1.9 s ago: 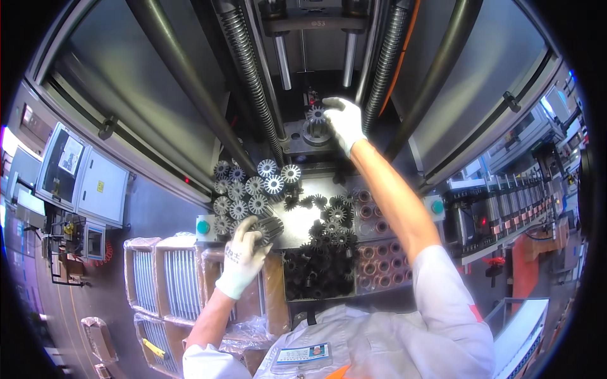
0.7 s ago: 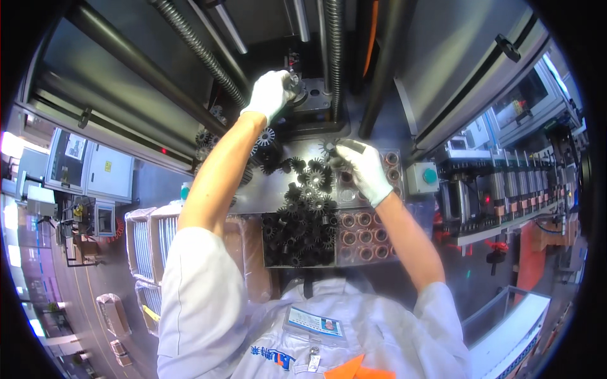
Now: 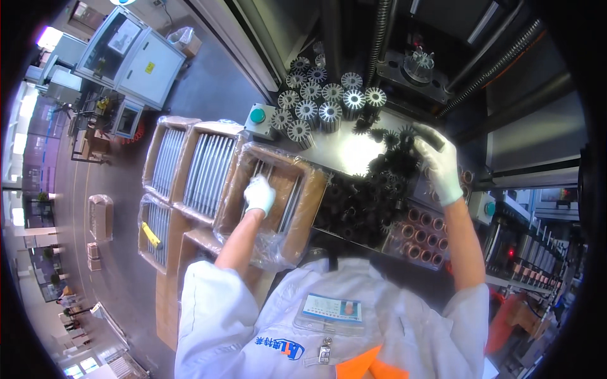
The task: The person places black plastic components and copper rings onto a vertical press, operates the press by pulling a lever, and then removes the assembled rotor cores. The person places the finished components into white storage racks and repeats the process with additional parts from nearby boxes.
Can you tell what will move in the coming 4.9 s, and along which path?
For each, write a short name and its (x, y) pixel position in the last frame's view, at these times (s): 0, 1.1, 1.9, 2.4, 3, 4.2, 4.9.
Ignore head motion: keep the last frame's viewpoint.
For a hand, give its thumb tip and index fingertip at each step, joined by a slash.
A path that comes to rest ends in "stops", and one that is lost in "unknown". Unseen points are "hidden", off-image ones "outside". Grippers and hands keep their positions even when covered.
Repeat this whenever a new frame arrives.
black plastic star-shaped end cap: (408, 135) (423, 55) (434, 59) (434, 59) (434, 59) hidden hidden
steel shaft: (260, 172) (248, 179) (430, 6) outside outside hidden hidden
open cardboard box of black plastic parts: hidden hidden hidden hidden hidden (328, 370) (327, 346)
left hand: (269, 190)/(260, 180) (255, 194)/(255, 189) (447, 29)/(443, 24) outside (412, 267)/(419, 254) (349, 366)/(351, 348) (326, 349)/(333, 339)
right hand: (417, 139)/(414, 127) (431, 63)/(427, 52) (453, 130)/(454, 105) (483, 230)/(487, 218) (487, 217)/(486, 204) (313, 360)/(307, 350) (314, 349)/(305, 345)

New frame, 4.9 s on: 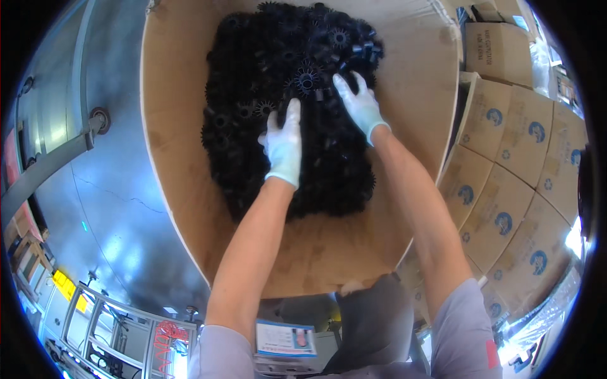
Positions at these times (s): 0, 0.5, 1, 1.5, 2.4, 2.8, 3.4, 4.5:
bunch of black plastic end caps: hidden hidden (300, 140) (300, 149) hidden hidden outside outside
left hand: (297, 101)/(272, 114) (293, 98)/(281, 112) (276, 107)/(265, 126) (286, 131)/(275, 128) unknown
right hand: (333, 80)/(356, 76) (313, 96)/(335, 90) (297, 111)/(314, 103) (303, 136)/(310, 127) unknown

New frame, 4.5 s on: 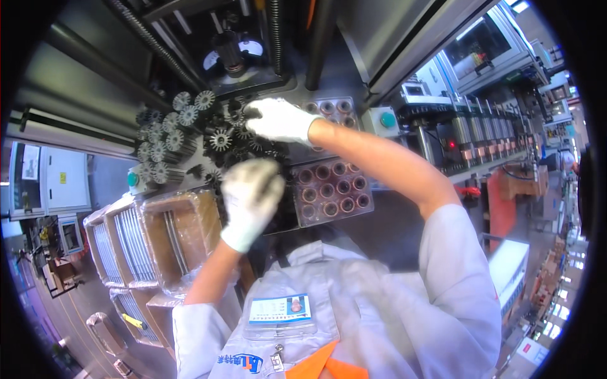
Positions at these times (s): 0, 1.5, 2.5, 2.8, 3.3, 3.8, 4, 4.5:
slotted steel rotor core: (230, 53) (373, 138) hidden hidden hidden hidden hidden hidden
black plastic star-shaped end cap: hidden hidden hidden hidden hidden (218, 159) (224, 116) (223, 31)
left hand: (275, 181)/(274, 168) (233, 68)/(227, 65) (249, 77)/(237, 63) (235, 84)/(232, 68) (138, 190)/(132, 176) (172, 189)/(165, 175) (176, 195)/(170, 183) (161, 184)/(147, 180)
right hand: (250, 124)/(247, 110) (367, 153)/(382, 134) (398, 172)/(402, 152) (306, 178)/(301, 157) (197, 179)/(195, 179) (232, 160)/(222, 145) (243, 127)/(234, 112) (231, 28)/(226, 20)

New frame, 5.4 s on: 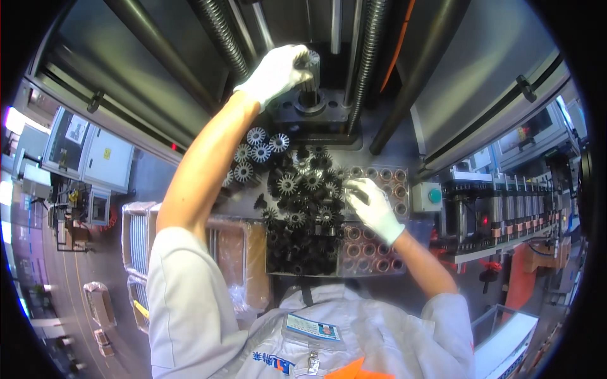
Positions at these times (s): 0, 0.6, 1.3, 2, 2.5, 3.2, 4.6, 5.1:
slotted steel rotor core: (308, 70) (297, 94) (306, 97) (306, 97) (306, 97) (306, 97) (306, 97) hidden
black plastic star-shaped end cap: hidden hidden hidden (293, 158) (304, 91) (302, 87) (322, 91) hidden
steel shaft: hidden hidden (224, 242) (231, 256) (219, 257) (228, 253) (295, 23) hidden
left hand: (308, 77)/(303, 63) (302, 101)/(296, 88) (229, 248)/(221, 240) (232, 275)/(228, 264) (211, 267)/(221, 254) (230, 269)/(228, 265) (319, 197)/(319, 177) (356, 267)/(365, 260)
right hand: (350, 198)/(347, 184) (300, 222)/(293, 210) (268, 206)/(268, 204) (309, 156)/(304, 145) (322, 95)/(318, 83) (324, 98)/(309, 83) (463, 187)/(466, 171) (421, 223)/(422, 209)

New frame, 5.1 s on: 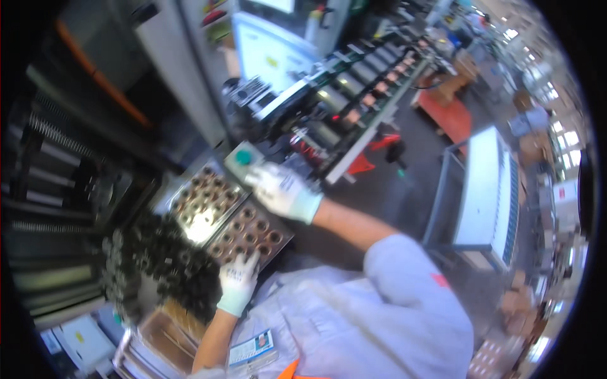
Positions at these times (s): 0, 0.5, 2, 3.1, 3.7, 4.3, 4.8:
copper ring: hidden (251, 240) (414, 128) (435, 147) (407, 259) (333, 308) (249, 311)
red air blow gun with coiled hose: (386, 142) (386, 142) (466, 113) (460, 84) (406, 124) hidden hidden
left hand: (256, 266)/(257, 254) (257, 262)/(257, 255) (395, 139)/(387, 141) (427, 155)/(418, 160) (399, 257)/(392, 253) (329, 304)/(322, 295) (257, 306)/(251, 290)
right hand: (259, 190)/(248, 179) (312, 200)/(307, 189) (465, 113)/(468, 112) (460, 85)/(458, 84) (409, 130)/(406, 121) (386, 139)/(384, 124) (240, 210)/(225, 199)

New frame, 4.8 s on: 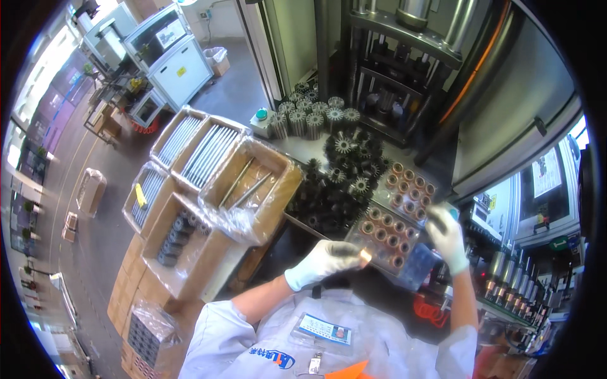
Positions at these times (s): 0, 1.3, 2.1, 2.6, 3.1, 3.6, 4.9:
slotted steel rotor core: hidden hidden hidden (285, 124) (280, 124) (291, 122) (389, 93)
black plastic star-shaped end cap: hidden hidden hidden hidden (364, 142) (392, 100) hidden
copper ring: (364, 257) (383, 102) (388, 108) (390, 106) hidden hidden hidden
left hand: (358, 261)/(365, 253) (380, 112)/(378, 109) (386, 126)/(387, 111) (272, 110)/(279, 99) (275, 135)/(280, 121) (284, 133)/(282, 119) (387, 97)/(390, 87)
right hand: (427, 226)/(430, 211) (406, 203)/(425, 195) (452, 256)/(463, 246) (367, 161)/(375, 144) (370, 148)/(372, 146) (400, 110)/(401, 102) (363, 157)/(364, 144)

